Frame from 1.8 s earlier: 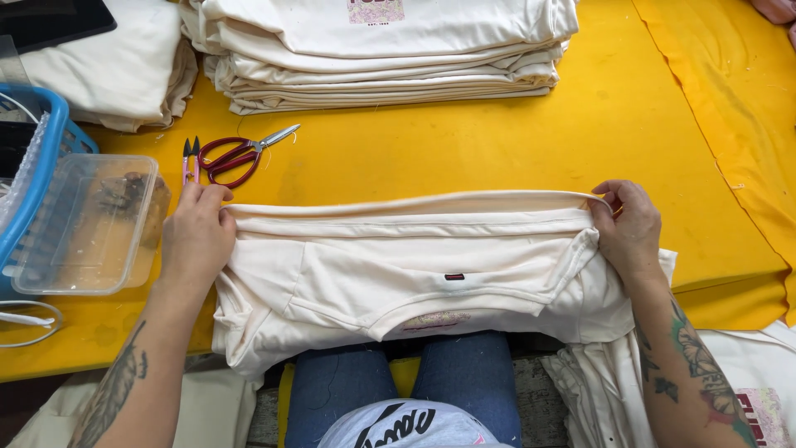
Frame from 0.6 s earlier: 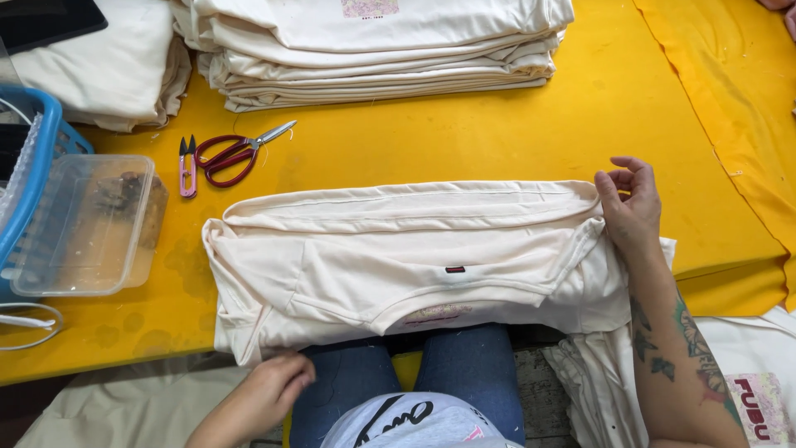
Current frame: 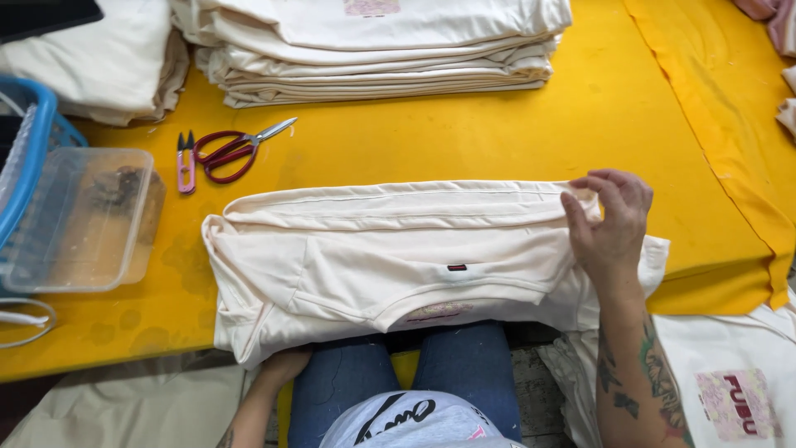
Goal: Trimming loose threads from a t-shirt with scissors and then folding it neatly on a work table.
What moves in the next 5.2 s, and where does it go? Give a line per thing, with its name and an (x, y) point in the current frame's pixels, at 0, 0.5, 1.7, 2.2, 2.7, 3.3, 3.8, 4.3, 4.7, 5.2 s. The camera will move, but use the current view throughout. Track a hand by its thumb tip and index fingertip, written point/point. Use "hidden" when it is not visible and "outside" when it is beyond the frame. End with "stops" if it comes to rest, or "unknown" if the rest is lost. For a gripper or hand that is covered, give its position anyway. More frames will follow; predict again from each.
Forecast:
red-handled scissors: (241, 148) (241, 148) (241, 148) (241, 148) (246, 148) (314, 152) (329, 194) (352, 245) (328, 238) (332, 239)
left hand: (311, 357)/(309, 350) (377, 342)/(368, 324) (394, 350)/(393, 353) (345, 366)/(350, 354) (225, 174)/(234, 162) (300, 183)/(300, 161) (341, 221)/(331, 202) (349, 265)/(344, 241) (301, 257)/(307, 239) (308, 262)/(318, 240)
right hand: (562, 194)/(571, 188) (382, 376)/(377, 373) (393, 349)/(392, 353) (472, 339)/(484, 332) (418, 277)/(399, 254) (388, 227)/(375, 218) (387, 195)/(384, 199) (393, 232)/(398, 227) (386, 238)/(397, 223) (382, 241)/(395, 222)

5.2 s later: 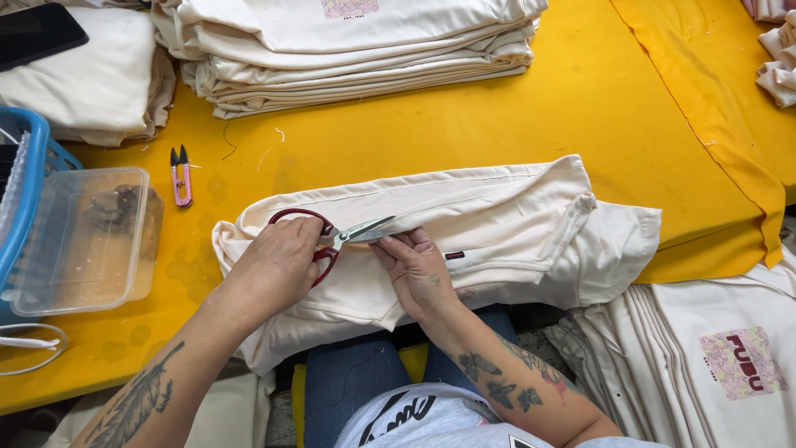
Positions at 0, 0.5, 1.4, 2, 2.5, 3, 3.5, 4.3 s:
cream t-shirt: (420, 255) (420, 253) (404, 256) (411, 262) (417, 261) (408, 260) stops
red-handled scissors: (330, 240) (330, 240) (248, 182) stops
left hand: (308, 264)/(316, 242) (308, 260)/(315, 243) (176, 324)/(171, 324) (295, 340)/(272, 353) (521, 356)/(515, 340) (505, 246)/(507, 226) (501, 247)/(506, 240) (508, 276)/(512, 262)
right hand: (379, 237)/(389, 218) (378, 237)/(389, 221) (520, 326)/(511, 313) (613, 292)/(599, 278) (649, 275)/(633, 270) (548, 285)/(545, 284) (615, 279)/(605, 275) (589, 265)/(577, 269)

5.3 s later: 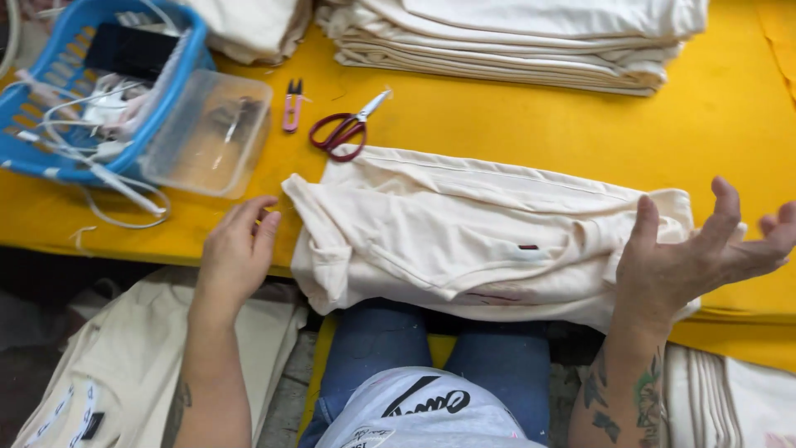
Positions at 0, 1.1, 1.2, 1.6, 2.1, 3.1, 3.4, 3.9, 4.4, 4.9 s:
cream t-shirt: (491, 236) (501, 238) (504, 239) (507, 237) (511, 240) (510, 241) (506, 240) (509, 239) stops
left hand: (276, 216)/(279, 205) (298, 244)/(322, 246) (277, 229)/(306, 228) (247, 219)/(286, 244) (244, 223)/(283, 268) (359, 283)/(351, 280) (326, 285)/(321, 275) (326, 282)/(331, 272) (314, 206)/(319, 201) (354, 141)/(340, 131)
right hand: (645, 192)/(714, 184) (440, 170)/(418, 171) (447, 180)/(426, 172) (457, 191)/(441, 189) (449, 213)/(443, 202) (406, 172)/(398, 175) (415, 173)/(416, 160) (421, 184)/(428, 166) (400, 215)/(397, 200) (364, 220)/(367, 221)

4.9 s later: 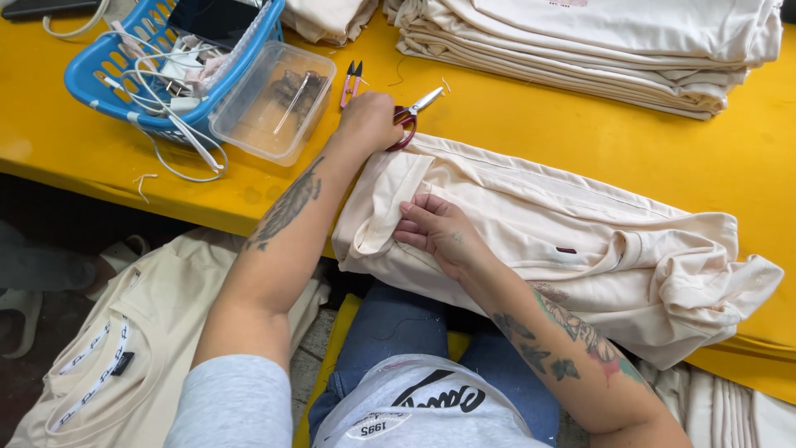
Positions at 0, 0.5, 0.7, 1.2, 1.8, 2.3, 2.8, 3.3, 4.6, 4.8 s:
red-handled scissors: (405, 118) (364, 232) (359, 257) (349, 258) (348, 254) (367, 240) (357, 255) (356, 256) stops
left hand: (399, 130)/(386, 119) (372, 256)/(372, 232) (356, 281)/(357, 250) (345, 286)/(335, 250) (356, 271)/(338, 244) (370, 259)/(360, 231) (355, 278)/(352, 240) (347, 273)/(350, 237) (340, 272)/(342, 245) (340, 272)/(343, 245)
right hand: (403, 204)/(405, 207) (392, 219)/(391, 205) (391, 220)/(388, 212) (375, 231)/(378, 212) (376, 230)/(365, 218) (424, 216)/(440, 185) (410, 229)/(414, 205) (402, 234)/(406, 213) (405, 228)/(405, 216) (418, 220)/(419, 208)

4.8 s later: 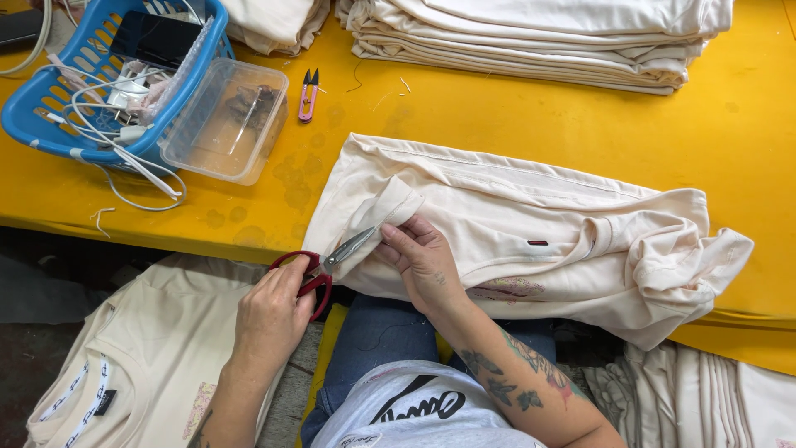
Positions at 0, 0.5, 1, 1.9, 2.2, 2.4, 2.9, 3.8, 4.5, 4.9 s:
red-handled scissors: (320, 269) (319, 266) (321, 269) (322, 269) (318, 270) (318, 270) (319, 272) (320, 270) (322, 271) (278, 212)
left hand: (310, 286)/(310, 259) (310, 280)/(313, 250) (312, 290)/(309, 253) (311, 290)/(305, 254) (312, 289)/(306, 254) (312, 291)/(307, 256) (312, 294)/(305, 260) (313, 292)/(305, 255) (318, 293)/(308, 261) (278, 233)/(254, 212)
right hand: (381, 227)/(382, 214) (366, 241)/(366, 225) (368, 247)/(364, 227) (375, 239)/(372, 218) (365, 247)/(362, 226) (363, 248)/(359, 228) (362, 248)/(359, 227) (352, 259)/(347, 234) (353, 257)/(349, 237) (396, 218)/(393, 207)

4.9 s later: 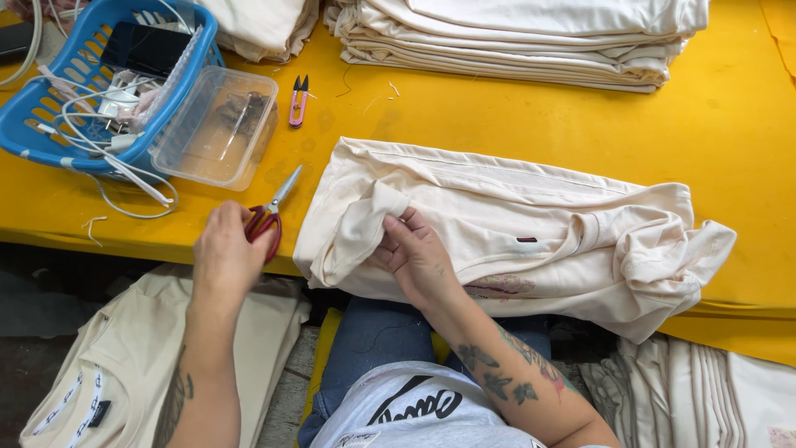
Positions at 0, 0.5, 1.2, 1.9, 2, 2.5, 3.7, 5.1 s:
red-handled scissors: (270, 214) (266, 198) stops
pink thread snips: (298, 101) (298, 101) (298, 101) (298, 101) (298, 101) (298, 101) (300, 96) (385, 231)
left hand: (272, 236)/(247, 216) (351, 240)/(360, 239) (320, 250)/(337, 248) (309, 226)/(310, 225) (305, 222)/(305, 219) (365, 232)/(371, 217) (317, 112)/(308, 96) (372, 240)/(404, 224)
right hand: (388, 219)/(384, 208) (417, 201)/(424, 174) (451, 196)/(433, 186) (417, 212)/(410, 227) (423, 207)/(418, 230) (419, 211)/(417, 228) (433, 210)/(429, 216) (439, 205)/(430, 214)

